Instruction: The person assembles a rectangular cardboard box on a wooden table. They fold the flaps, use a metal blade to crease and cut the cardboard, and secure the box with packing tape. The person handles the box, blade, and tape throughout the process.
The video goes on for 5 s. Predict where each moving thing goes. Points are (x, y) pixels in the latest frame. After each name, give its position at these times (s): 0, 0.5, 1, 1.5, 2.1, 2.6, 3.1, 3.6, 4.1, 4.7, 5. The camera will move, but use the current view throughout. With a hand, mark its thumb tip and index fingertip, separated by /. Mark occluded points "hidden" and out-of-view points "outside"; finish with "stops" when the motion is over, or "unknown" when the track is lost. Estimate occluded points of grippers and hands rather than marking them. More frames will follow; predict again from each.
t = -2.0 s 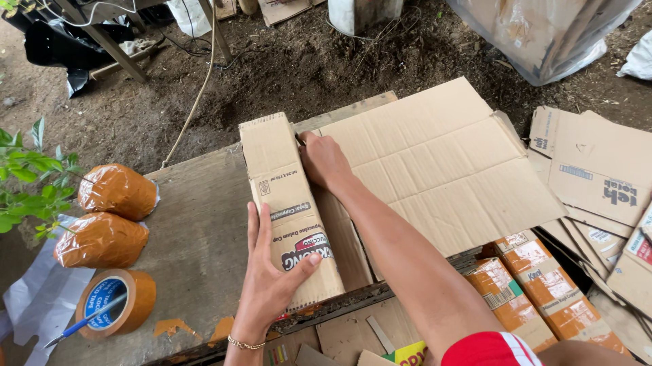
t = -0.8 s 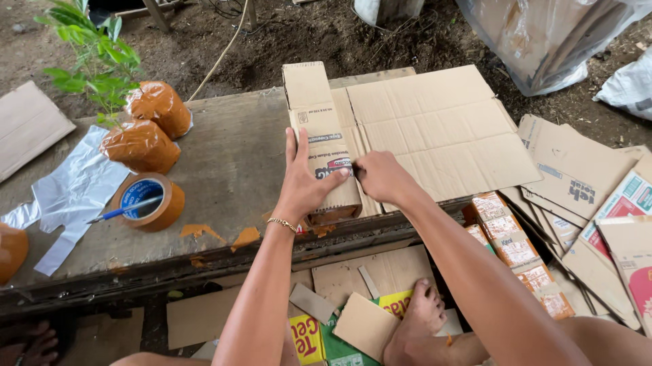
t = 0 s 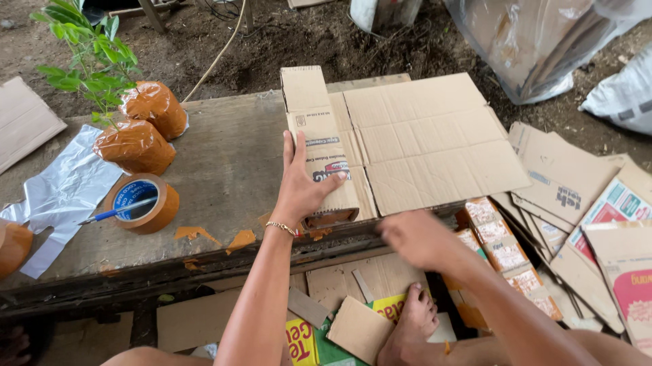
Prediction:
folded cardboard box with long flap: (320, 144) (319, 145) (318, 144) (306, 144) (296, 145) (310, 145) stops
metal cutter blade: (365, 196) (371, 178) (377, 160) stops
left hand: (344, 179)/(294, 134) (344, 174)/(295, 131) (267, 155)/(306, 138) (251, 166)/(272, 153) (277, 168)/(278, 152) (311, 175)/(284, 141) (319, 178)/(286, 141) (319, 175)/(286, 142) (333, 176)/(333, 141) (335, 189)/(308, 134) (335, 189)/(339, 159)
right hand: (380, 232)/(374, 226) (396, 149)/(403, 126) (284, 146)/(330, 112) (285, 156)/(321, 110) (283, 149)/(304, 123) (325, 142)/(319, 147) (349, 149)/(338, 135) (349, 162)/(338, 138) (362, 149)/(335, 137) (346, 152)/(337, 142) (342, 162)/(341, 155)

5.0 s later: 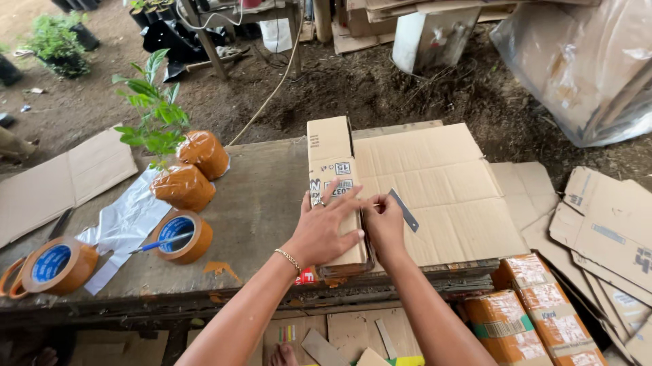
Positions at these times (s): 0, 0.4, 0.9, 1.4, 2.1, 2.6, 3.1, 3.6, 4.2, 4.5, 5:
metal cutter blade: (404, 210) (403, 210) (402, 209) (401, 208) (400, 210) (397, 210) (372, 158) (356, 155) (351, 145) stops
left hand: (360, 238)/(366, 207) (366, 234)/(370, 216) (380, 245)/(370, 221) (376, 243)/(364, 224) (360, 230)/(359, 222) (358, 231)/(356, 223) (356, 232)/(355, 224) (352, 238)/(354, 229) (355, 239)/(357, 232) (355, 240)/(358, 231) (357, 236)/(361, 228)
right hand: (372, 207)/(372, 199) (373, 152)/(367, 163) (354, 134)/(359, 122) (405, 247)/(419, 227) (407, 229)/(415, 221) (410, 224)/(412, 221) (365, 174)/(371, 168) (347, 167)/(349, 153) (350, 159)/(346, 150) (346, 160)/(341, 149) (357, 157)/(349, 156)

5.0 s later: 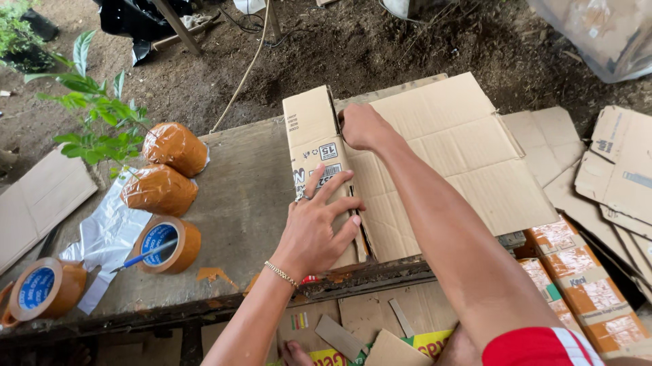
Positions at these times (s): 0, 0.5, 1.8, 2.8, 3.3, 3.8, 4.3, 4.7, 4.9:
folded cardboard box with long flap: (323, 175) (327, 172) (329, 170) (343, 165) (322, 170) (330, 166) (335, 163) (336, 165) (344, 165)
metal cutter blade: (341, 119) hidden (437, 212) (418, 207) stops
left hand: (356, 222)/(361, 211) (358, 196)/(362, 201) (365, 196)/(368, 190) (330, 184)/(315, 164) (279, 186)/(294, 165) (299, 187)/(309, 170) (322, 177)/(306, 165) (323, 174)/(314, 161) (338, 178)/(311, 164)
right hand: (350, 126)/(341, 125) (364, 164)/(362, 167) (470, 195)/(455, 186) (345, 153)/(372, 171) (324, 157)/(351, 174) (347, 154)/(351, 177) (364, 160)/(353, 181) (360, 155)/(366, 173) (376, 156)/(397, 157)

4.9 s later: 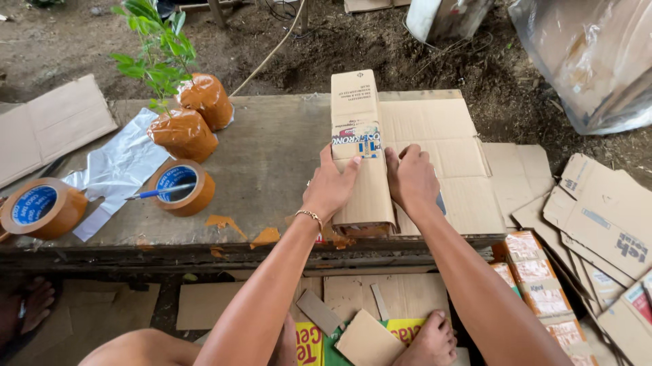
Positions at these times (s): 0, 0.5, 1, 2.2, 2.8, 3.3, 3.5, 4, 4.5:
folded cardboard box with long flap: (360, 153) (364, 152) (370, 156) (357, 164) (358, 170) (359, 164) (359, 163) (358, 156) (355, 157)
left hand: (356, 160)/(329, 146) (363, 160)/(332, 138) (336, 172)/(341, 151) (362, 106)/(360, 114) (359, 119)/(352, 113) (359, 146)/(333, 119) (355, 202)/(327, 169) (354, 195)/(337, 165) (347, 187)/(328, 162)
right hand: (390, 150)/(406, 156) (380, 177)/(389, 142) (393, 185)/(393, 149) (378, 185)/(375, 160) (370, 134)/(368, 106) (373, 132)/(368, 107) (376, 133)/(377, 113) (387, 157)/(379, 143) (370, 201)/(375, 160)

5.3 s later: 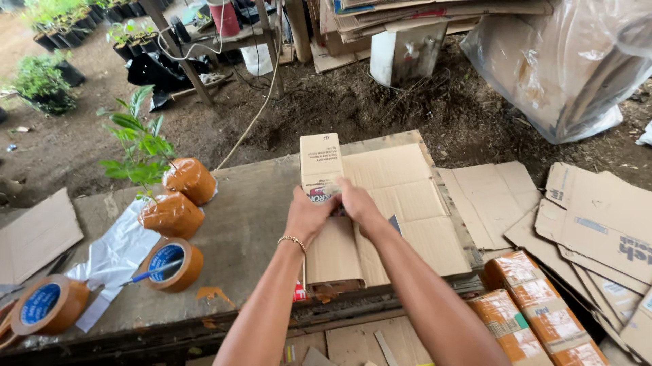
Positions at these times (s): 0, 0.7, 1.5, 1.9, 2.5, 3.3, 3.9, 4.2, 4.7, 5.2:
metal cutter blade: (395, 226) (395, 226) (395, 226) (395, 226) (381, 197) (355, 161) (347, 166) (346, 162) (348, 177) (354, 198)
left hand: (337, 198)/(312, 192) (343, 200)/(311, 178) (338, 195)/(321, 171) (336, 193)/(320, 169) (335, 193)/(319, 169) (338, 203)/(321, 179) (337, 204)/(321, 179) (337, 203)/(321, 179) stops
right hand: (339, 179)/(331, 203) (329, 148)/(343, 164) (364, 290)/(374, 261) (389, 276)/(390, 263) (384, 203)/(392, 199) (360, 169)/(364, 163) (349, 172)/(351, 168) (346, 171)/(347, 168) (346, 189)/(346, 184) (362, 199)/(354, 188)

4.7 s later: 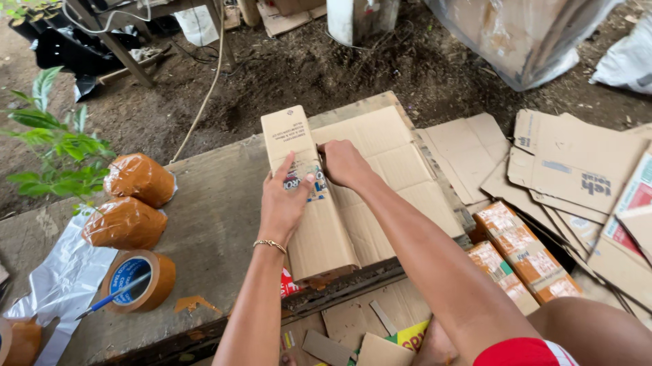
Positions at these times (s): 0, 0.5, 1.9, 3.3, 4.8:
folded cardboard box with long flap: (306, 193) (304, 189) (306, 192) (307, 181) (315, 182)
metal cutter blade: (320, 149) (330, 172) (323, 157) (359, 251) (397, 187)
left hand: (311, 179)/(291, 155) (309, 172)/(290, 150) (310, 176)/(291, 154) (312, 165)/(291, 142) (283, 164)/(262, 159)
right hand: (320, 163)/(318, 157) (338, 172)/(328, 160) (333, 163)/(326, 162) (371, 261)/(356, 250) (287, 184)/(337, 147)

